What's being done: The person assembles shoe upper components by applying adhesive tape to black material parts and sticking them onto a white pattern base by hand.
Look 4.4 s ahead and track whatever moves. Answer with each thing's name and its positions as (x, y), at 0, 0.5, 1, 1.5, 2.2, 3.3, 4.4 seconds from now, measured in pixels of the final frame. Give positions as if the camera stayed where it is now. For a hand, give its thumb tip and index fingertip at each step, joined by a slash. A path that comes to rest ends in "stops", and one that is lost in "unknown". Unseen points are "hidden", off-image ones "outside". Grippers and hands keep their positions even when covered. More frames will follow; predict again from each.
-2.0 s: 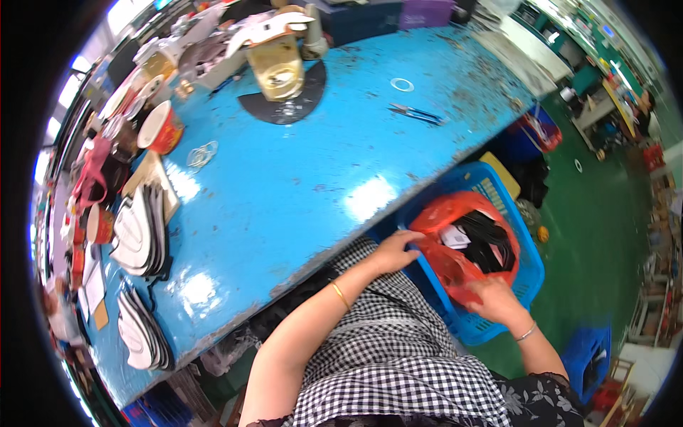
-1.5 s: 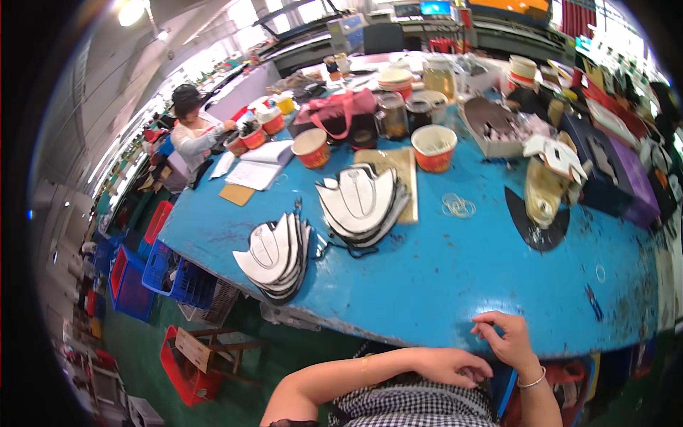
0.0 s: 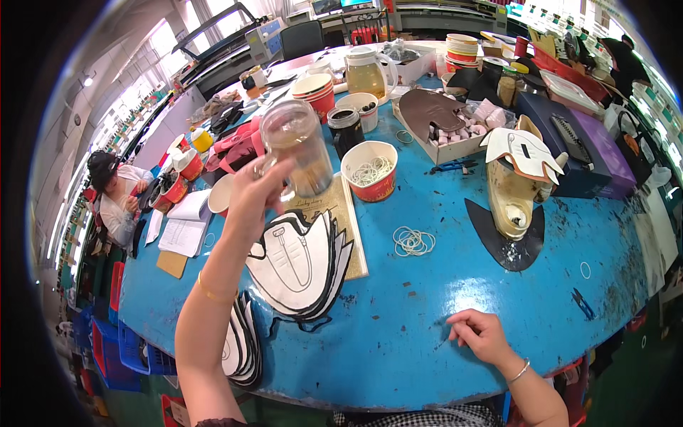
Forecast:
clear glass tea mug: (296, 149) outside outside outside outside (400, 425) (314, 142)
left hand: (289, 162)/(286, 172) outside outside outside outside outside (301, 140)/(310, 150)

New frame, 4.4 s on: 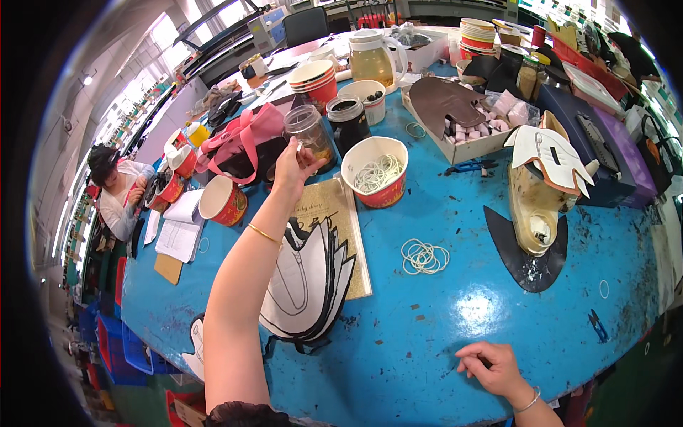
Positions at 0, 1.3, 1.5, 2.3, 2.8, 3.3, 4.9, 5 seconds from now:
stack of white shoe uppers: (303, 280) (304, 274) (305, 270) (341, 323) (420, 415) (470, 368) (460, 376) (460, 376)
black adhesive tape strip: (297, 346) (297, 346) (297, 346) (297, 346) (297, 346) (307, 347) outside outside
black shoe upper with white backing: (292, 275) (292, 272) (297, 267) (326, 330) (418, 424) (475, 382) (471, 393) (471, 393)
left hand: (295, 136)/(306, 148) (268, 274)/(276, 275) (269, 271)/(269, 264) (279, 320)/(306, 301) (396, 405)/(397, 377) (314, 344)/(310, 342) outside outside
right hand: (466, 359)/(459, 356) (473, 337)/(466, 334) (471, 337)/(464, 334) (486, 332)/(468, 319) (447, 415)/(446, 382) (493, 402)/(497, 376) outside outside

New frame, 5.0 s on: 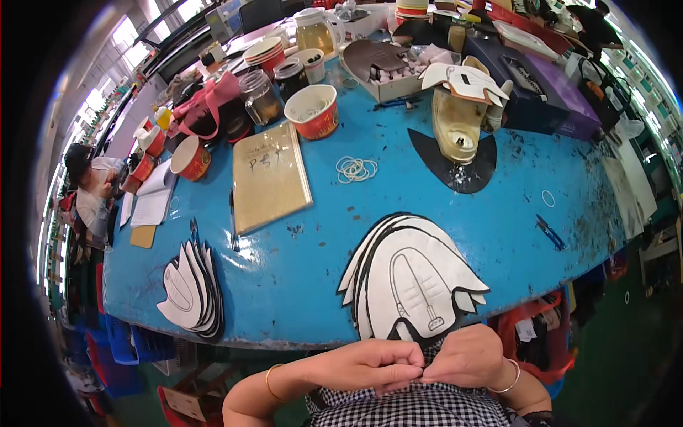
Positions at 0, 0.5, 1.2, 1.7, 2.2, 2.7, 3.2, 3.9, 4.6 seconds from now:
black adhesive tape strip: (420, 374) (357, 329) (411, 295) (419, 297) (416, 285) (415, 281) (403, 263) (370, 242) (417, 300)
blue thread snips: (550, 232) (548, 231) (480, 265) (451, 307) (438, 301) (446, 280) (442, 291) (505, 232) (535, 262)
black shoe upper with white backing: (419, 287) (419, 287) (419, 287) (419, 287) (419, 287) (419, 287) (419, 287) (456, 247) (488, 256)
left hand: (414, 371)/(421, 377) (365, 335)/(363, 333) (412, 297)/(409, 291) (419, 298)/(416, 291) (411, 283)/(409, 274) (406, 279)/(405, 274) (404, 274)/(406, 268) (381, 251)/(385, 244) (414, 304)/(414, 300)
right hand: (427, 376)/(432, 372) (554, 237)/(557, 225) (476, 273)/(483, 274) (463, 300)/(468, 295) (452, 297)/(452, 290) (445, 289)/(455, 275) (444, 298)/(446, 283) (492, 256)/(492, 245) (529, 265)/(529, 254)

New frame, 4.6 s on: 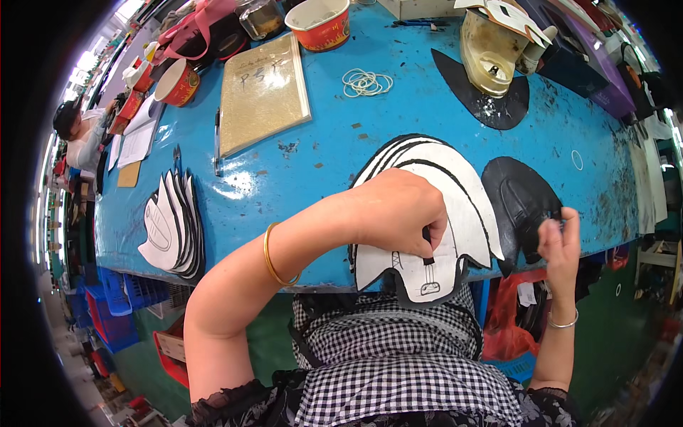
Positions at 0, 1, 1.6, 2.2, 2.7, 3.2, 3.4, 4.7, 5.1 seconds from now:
black adhesive tape strip: (427, 243) (424, 232) (421, 216) (407, 178) (420, 215) (429, 232) (426, 227) (416, 197) (412, 165)
blue thread snips: (558, 224) (444, 261) (448, 226) (389, 266) (586, 212) (475, 248) (443, 253) (463, 231) (406, 259)
black shoe upper with white backing: (430, 230) (430, 230) (430, 230) (428, 222) (527, 214) (528, 197) stops
black shoe upper with white backing: hidden hidden hidden hidden (426, 225) (426, 225) (426, 225) (426, 225) (437, 216)
left hand: (423, 249)/(423, 243) (420, 226)/(419, 217) (415, 221)/(416, 213) (409, 183)/(412, 179) (431, 228)/(424, 221) (428, 235)/(425, 223) (422, 225)/(417, 211) (420, 214)/(421, 208) (412, 169)/(416, 169)
right hand: (551, 226)/(553, 214) (461, 255)/(465, 250) (446, 238)/(459, 218) (422, 266)/(424, 246) (582, 224)/(576, 213) (486, 251)/(488, 239) (466, 256)/(467, 246) (465, 239)/(470, 223) (440, 259)/(439, 242)

